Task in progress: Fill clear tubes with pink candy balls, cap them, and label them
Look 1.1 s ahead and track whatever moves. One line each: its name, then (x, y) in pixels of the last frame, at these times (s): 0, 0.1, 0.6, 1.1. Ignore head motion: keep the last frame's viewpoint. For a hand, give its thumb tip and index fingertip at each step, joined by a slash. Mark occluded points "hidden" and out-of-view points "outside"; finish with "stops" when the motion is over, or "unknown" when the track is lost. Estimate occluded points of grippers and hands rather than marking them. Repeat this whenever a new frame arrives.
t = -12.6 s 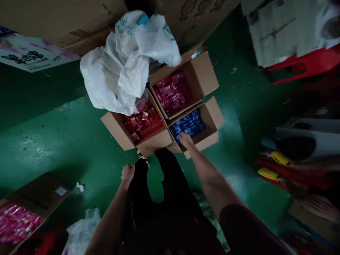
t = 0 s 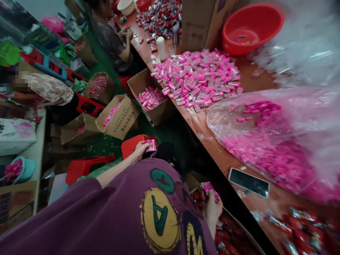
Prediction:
pink label pack: (151, 145) (151, 144) (161, 130) (184, 100)
pink label pack: (210, 191) (206, 184) (196, 152) (192, 101)
left hand: (151, 144)/(148, 142) (153, 143)/(150, 141) (163, 127)/(160, 126) (185, 99)/(184, 100)
right hand: (210, 187)/(210, 189) (208, 183)/(210, 185) (198, 149)/(203, 153) (191, 97)/(195, 102)

